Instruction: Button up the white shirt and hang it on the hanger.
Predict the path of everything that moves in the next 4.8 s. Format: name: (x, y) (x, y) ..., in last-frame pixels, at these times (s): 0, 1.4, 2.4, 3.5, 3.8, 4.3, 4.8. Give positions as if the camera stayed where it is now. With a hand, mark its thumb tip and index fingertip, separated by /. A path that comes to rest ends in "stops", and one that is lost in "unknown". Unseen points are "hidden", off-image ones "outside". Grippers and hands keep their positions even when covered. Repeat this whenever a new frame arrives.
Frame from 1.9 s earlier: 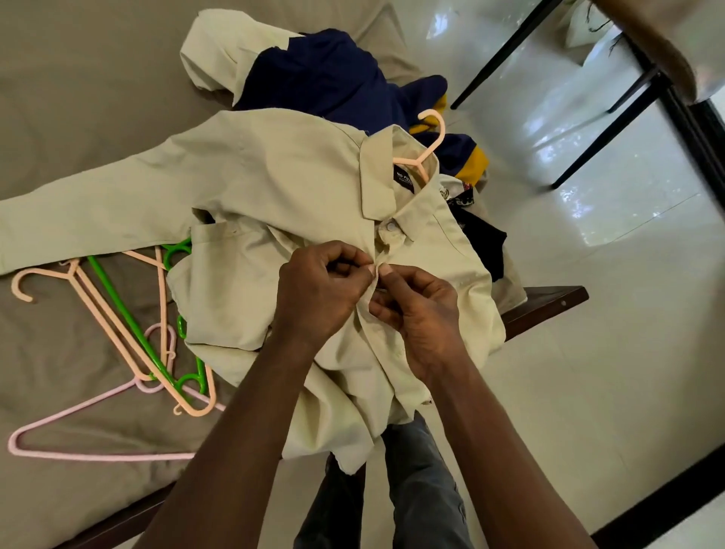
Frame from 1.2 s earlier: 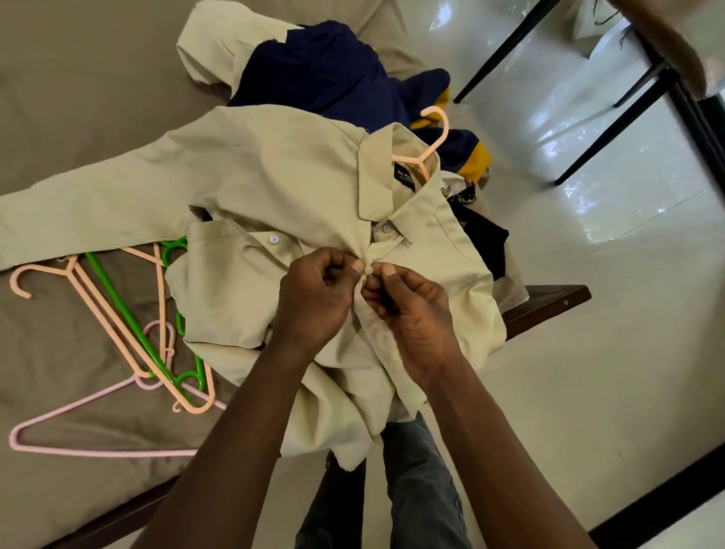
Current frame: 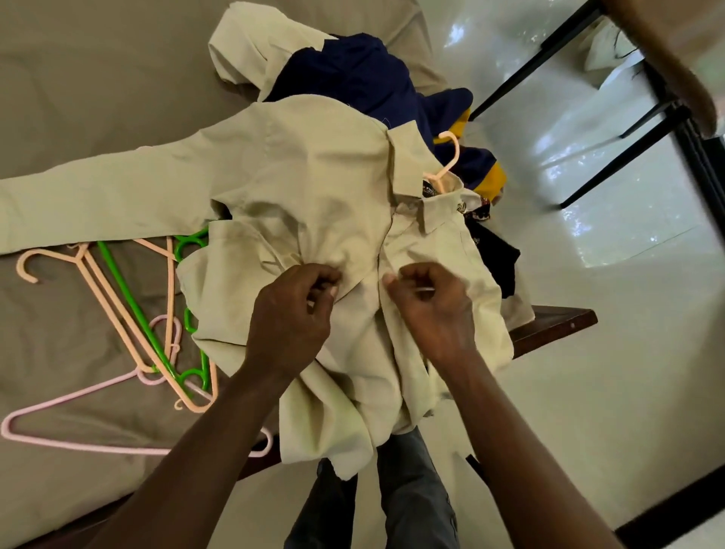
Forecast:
off-white button-up shirt: (353, 249) (351, 269) (339, 263) (339, 299) (338, 309) stops
left hand: (331, 286)/(336, 274) (360, 324)/(358, 331) (316, 342)/(319, 317) (314, 389)/(315, 386) (317, 387)/(301, 384) (348, 413)/(347, 404) (350, 405)/(349, 408)
right hand: (390, 273)/(402, 277) (373, 338)/(370, 331) (366, 374)/(370, 367) (395, 402)/(396, 413) (384, 429)/(389, 435) (355, 424)/(364, 414) (369, 419)/(361, 415)

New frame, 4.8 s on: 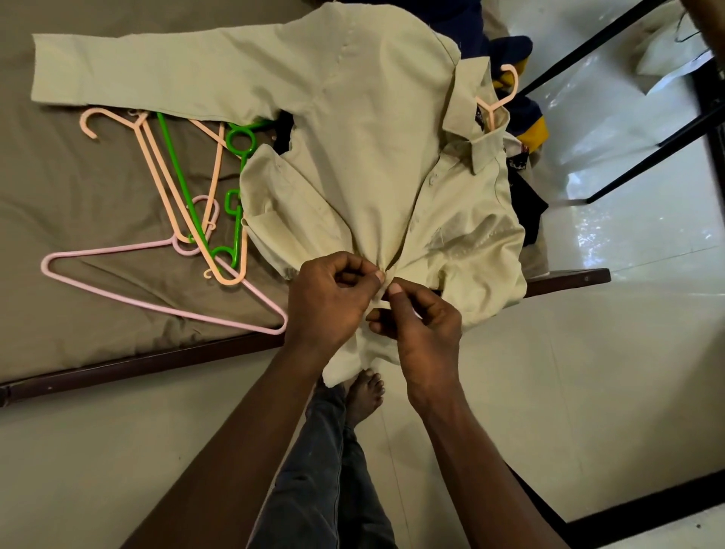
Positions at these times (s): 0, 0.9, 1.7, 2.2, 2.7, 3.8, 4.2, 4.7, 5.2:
off-white button-up shirt: (385, 181) (388, 177) (378, 191) (374, 208) (366, 219) (368, 214) (363, 213) (361, 221) (334, 228)
left hand: (378, 272)/(377, 274) (382, 277)/(381, 279) (308, 309)/(297, 300) (318, 333)/(319, 330) (309, 330)/(306, 318) (314, 328)/(316, 337) (316, 339)/(312, 334) (235, 336)/(225, 326) (212, 350)/(216, 333)
right hand: (394, 287)/(386, 284) (399, 265)/(388, 275) (389, 329)/(390, 334) (331, 346)/(331, 339) (317, 350)/(322, 339) (326, 336)/(324, 339) (330, 330)/(321, 336) (295, 355)/(301, 369) (235, 360)/(236, 356)

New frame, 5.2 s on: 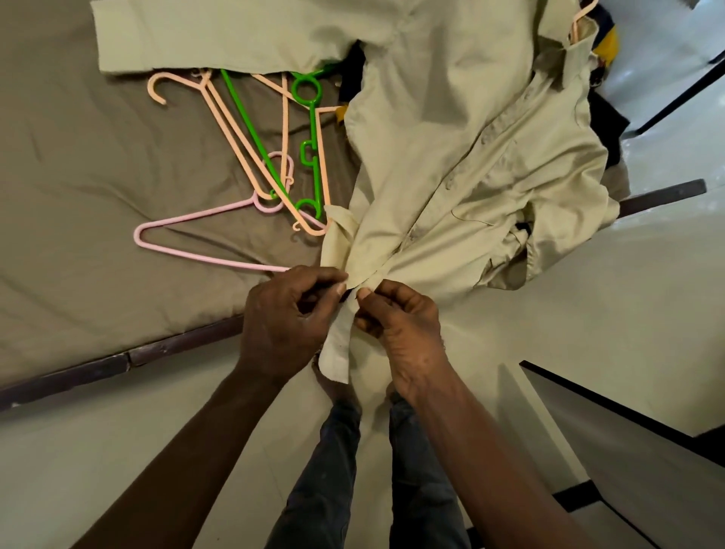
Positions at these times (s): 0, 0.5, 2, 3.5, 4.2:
off-white button-up shirt: (459, 141) (453, 144) (455, 154) (446, 126) (439, 133)
left hand: (341, 283)/(340, 269) (338, 297)/(334, 291) (348, 286)/(352, 284) (259, 250)/(249, 236) (271, 291)/(275, 286)
right hand: (359, 295)/(357, 292) (348, 306)/(346, 301) (362, 295)/(360, 294) (317, 243)/(326, 240) (283, 290)/(287, 274)

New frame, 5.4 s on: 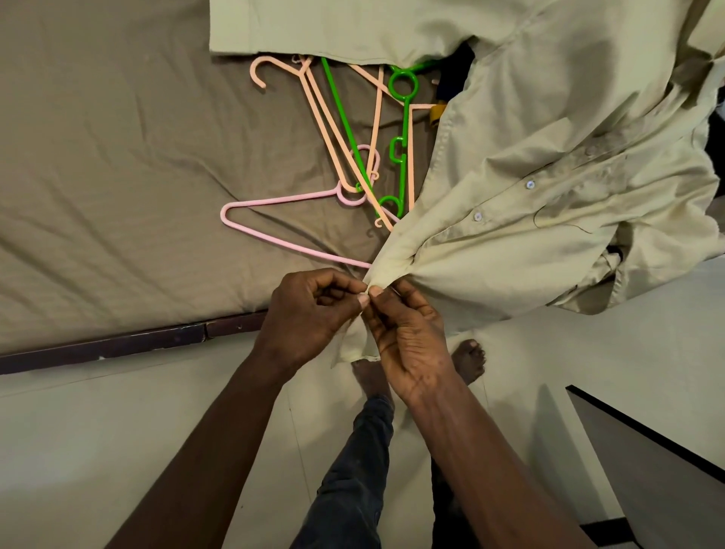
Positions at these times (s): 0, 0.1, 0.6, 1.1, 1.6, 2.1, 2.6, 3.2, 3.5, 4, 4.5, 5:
off-white button-up shirt: (549, 153) (546, 151) (548, 148) (550, 152) (552, 152) (560, 144) (590, 117) (640, 136) outside hidden hidden hidden
left hand: (364, 297)/(365, 287) (358, 286)/(358, 283) (348, 269)/(344, 261) (366, 280)/(364, 277) (365, 277)/(371, 277) (380, 269)/(380, 272) (468, 213)/(463, 195) (706, 84)/(665, 22) outside unknown
right hand: (371, 295)/(374, 277) (374, 290)/(372, 280) (367, 297)/(366, 282) (370, 298)/(376, 285) (383, 291)/(379, 283) (403, 283)/(393, 284) (640, 187)/(634, 179) (719, 37)/(719, 48) outside unknown

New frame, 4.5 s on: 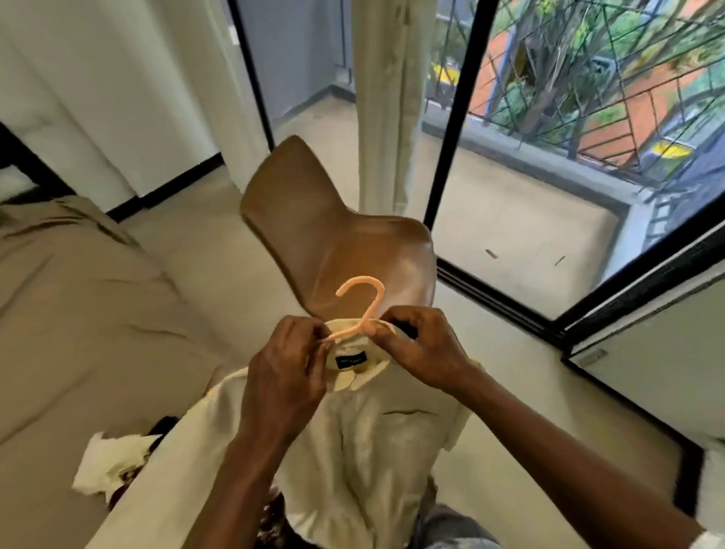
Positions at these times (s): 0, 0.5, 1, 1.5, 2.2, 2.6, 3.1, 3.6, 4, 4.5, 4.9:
off-white button-up shirt: (351, 436) (483, 339) outside outside hidden hidden hidden hidden hidden hidden hidden
peach plastic hanger: (361, 327) (557, 274) outside hidden hidden hidden hidden hidden hidden hidden hidden
left hand: (325, 346)/(323, 338) (499, 282)/(501, 273) outside unknown
right hand: (365, 323)/(373, 334) (584, 293)/(574, 291) outside unknown

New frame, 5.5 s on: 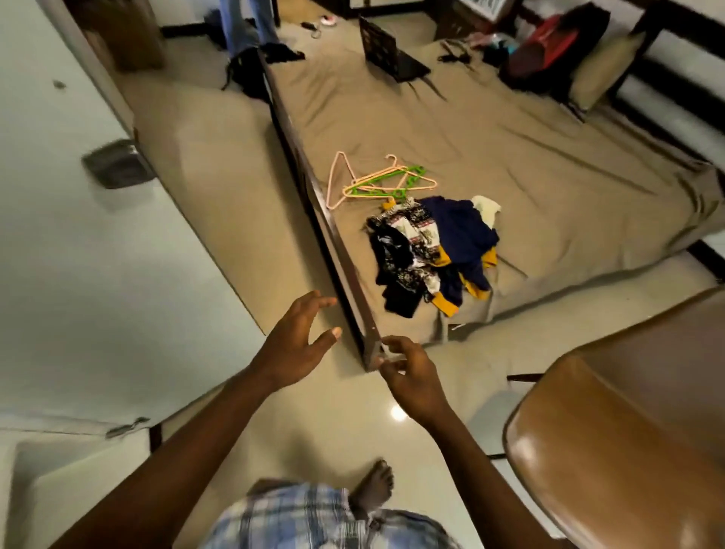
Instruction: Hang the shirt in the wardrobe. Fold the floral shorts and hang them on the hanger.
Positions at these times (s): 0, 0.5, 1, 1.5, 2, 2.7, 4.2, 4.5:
black and white patterned shorts: (410, 243) (410, 243) (410, 243) (407, 241) (429, 184) (440, 114) (489, 179) (490, 183)
left hand: (339, 331)/(337, 303) (381, 248)/(380, 237) (391, 207)/(389, 200) (403, 205)/(403, 200) (437, 144)/(433, 141) (430, 56)/(428, 65) (538, 107)/(541, 99) (546, 104)/(544, 98)
right hand: (379, 362)/(382, 344) (418, 271)/(421, 265) (411, 203)/(415, 204) (419, 218)/(426, 212) (441, 136)/(434, 141) (544, 20)/(530, 44) (546, 117)/(535, 111) (550, 116)/(537, 108)

